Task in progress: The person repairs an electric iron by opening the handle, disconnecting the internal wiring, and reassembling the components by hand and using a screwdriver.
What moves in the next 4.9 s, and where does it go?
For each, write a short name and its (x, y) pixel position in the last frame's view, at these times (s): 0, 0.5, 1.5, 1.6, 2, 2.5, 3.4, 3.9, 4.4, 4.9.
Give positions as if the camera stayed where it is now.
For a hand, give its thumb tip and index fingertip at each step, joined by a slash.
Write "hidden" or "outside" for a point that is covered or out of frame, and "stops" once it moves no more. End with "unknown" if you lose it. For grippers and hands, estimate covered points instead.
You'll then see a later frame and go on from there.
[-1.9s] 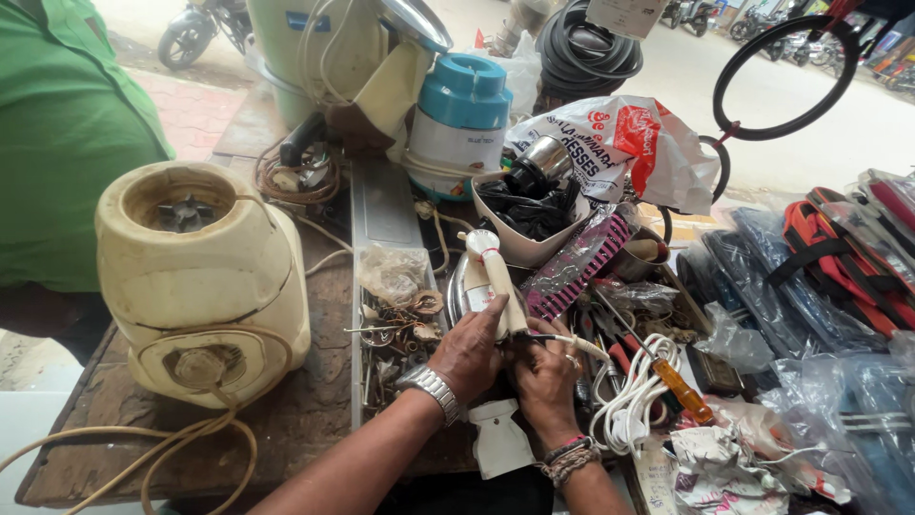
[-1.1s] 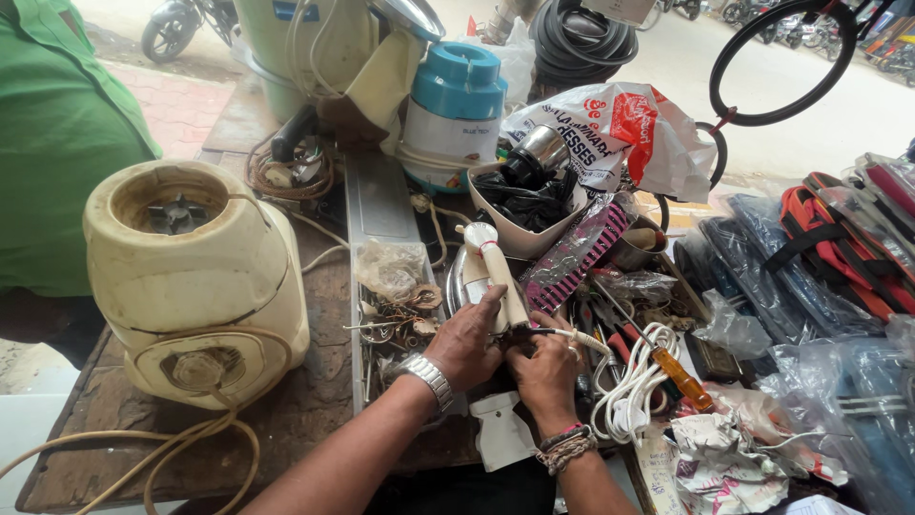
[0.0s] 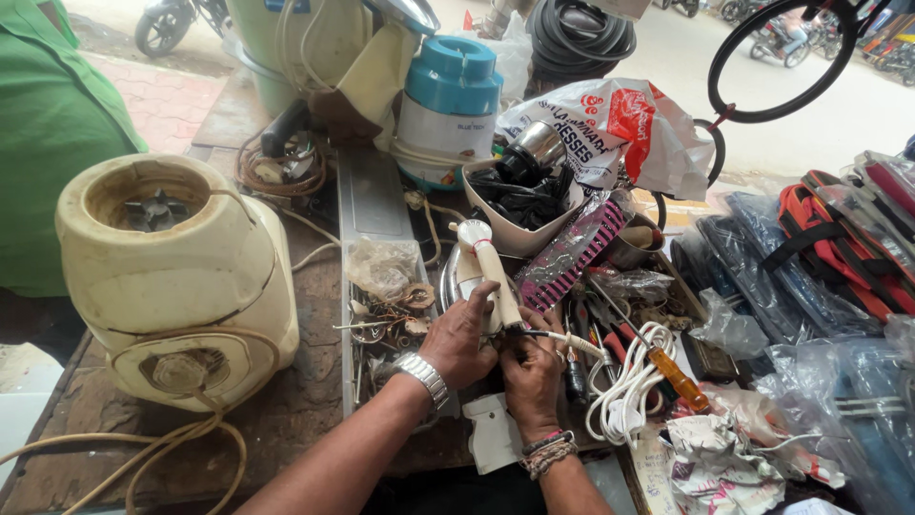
right hand: (502, 345)/(500, 336) (503, 342)/(514, 336) (503, 340)/(520, 340) (501, 338)/(521, 339) (503, 337)/(519, 335) (502, 344)/(514, 334) (500, 342)/(499, 334) (499, 342)/(496, 334) (501, 341)/(501, 332) (504, 341)/(510, 334)

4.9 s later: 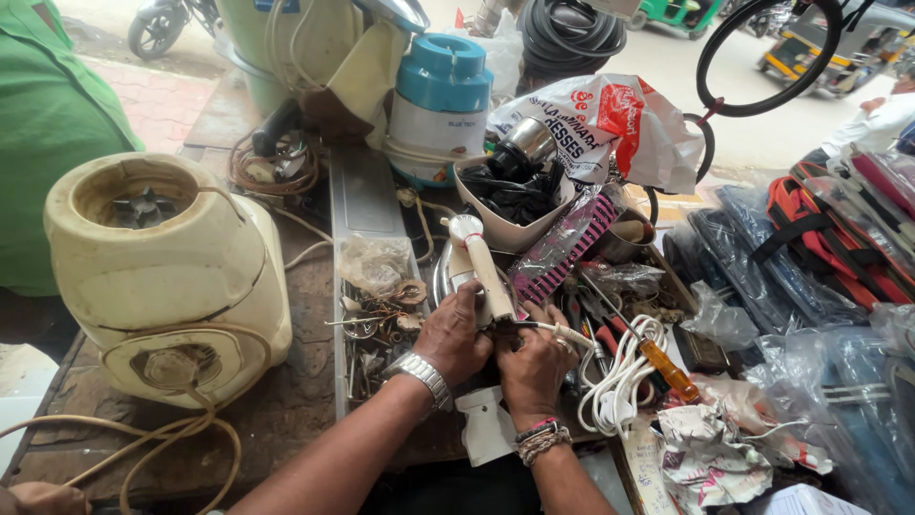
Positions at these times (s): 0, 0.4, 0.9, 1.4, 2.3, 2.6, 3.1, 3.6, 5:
white plastic cover plate: (486, 426) (486, 426) (486, 426) (486, 426) (486, 426) (486, 426) (486, 426) (502, 414) (607, 337)
left hand: (484, 334)/(478, 280) (487, 336)/(481, 282) (484, 334)/(484, 281) (480, 342)/(483, 279) (483, 331)/(478, 274) (483, 327)/(478, 269) (484, 323)/(492, 281) (484, 337)/(491, 274) (499, 361)/(491, 360)
right hand: (498, 336)/(504, 328) (500, 330)/(506, 321) (502, 337)/(500, 327) (504, 353)/(499, 339) (513, 337)/(518, 321) (515, 337)/(516, 319) (519, 345)/(519, 322) (492, 447)/(521, 400) (521, 361)/(518, 359)

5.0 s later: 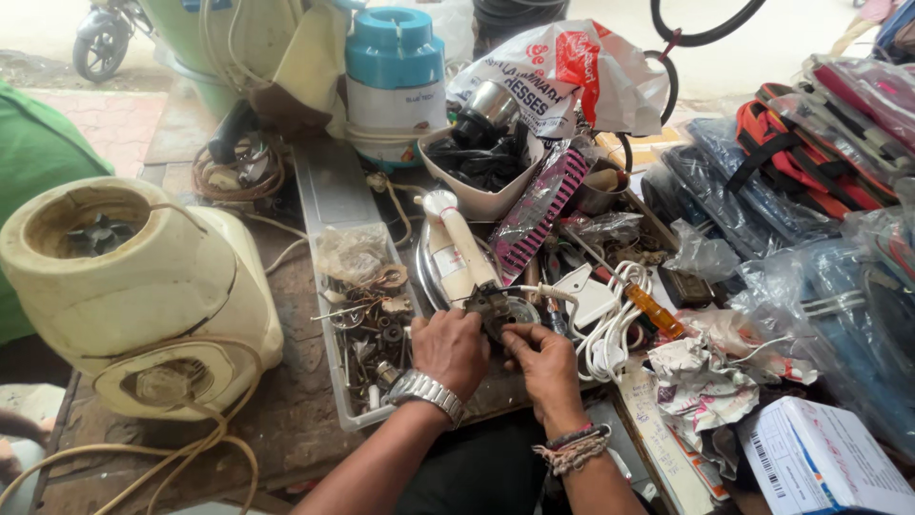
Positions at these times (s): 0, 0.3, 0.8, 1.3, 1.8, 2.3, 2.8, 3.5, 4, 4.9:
left hand: (481, 335)/(473, 335) (484, 330)/(479, 327) (485, 334)/(487, 325) (483, 331)/(485, 322) (481, 329)/(482, 322) (482, 329)/(481, 319) stops
right hand: (504, 333)/(501, 331) (501, 333)/(501, 328) (494, 331)/(494, 325) (493, 330)/(491, 312) (491, 325)/(491, 317) (490, 323)/(491, 318) (487, 323)/(486, 315) stops

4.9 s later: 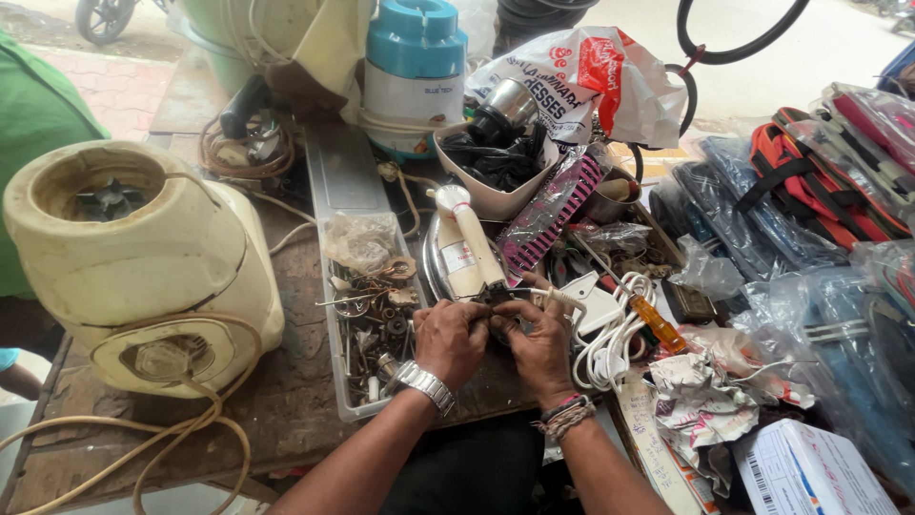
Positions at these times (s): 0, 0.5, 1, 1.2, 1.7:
left hand: (487, 318)/(490, 312) (491, 308)/(484, 315) (479, 289)/(472, 298) (470, 308)/(462, 245) (477, 308)/(461, 228)
right hand: (493, 322)/(499, 312) (496, 317)/(495, 308) (494, 313)/(496, 302) (497, 306)/(499, 294) (488, 305)/(491, 294)

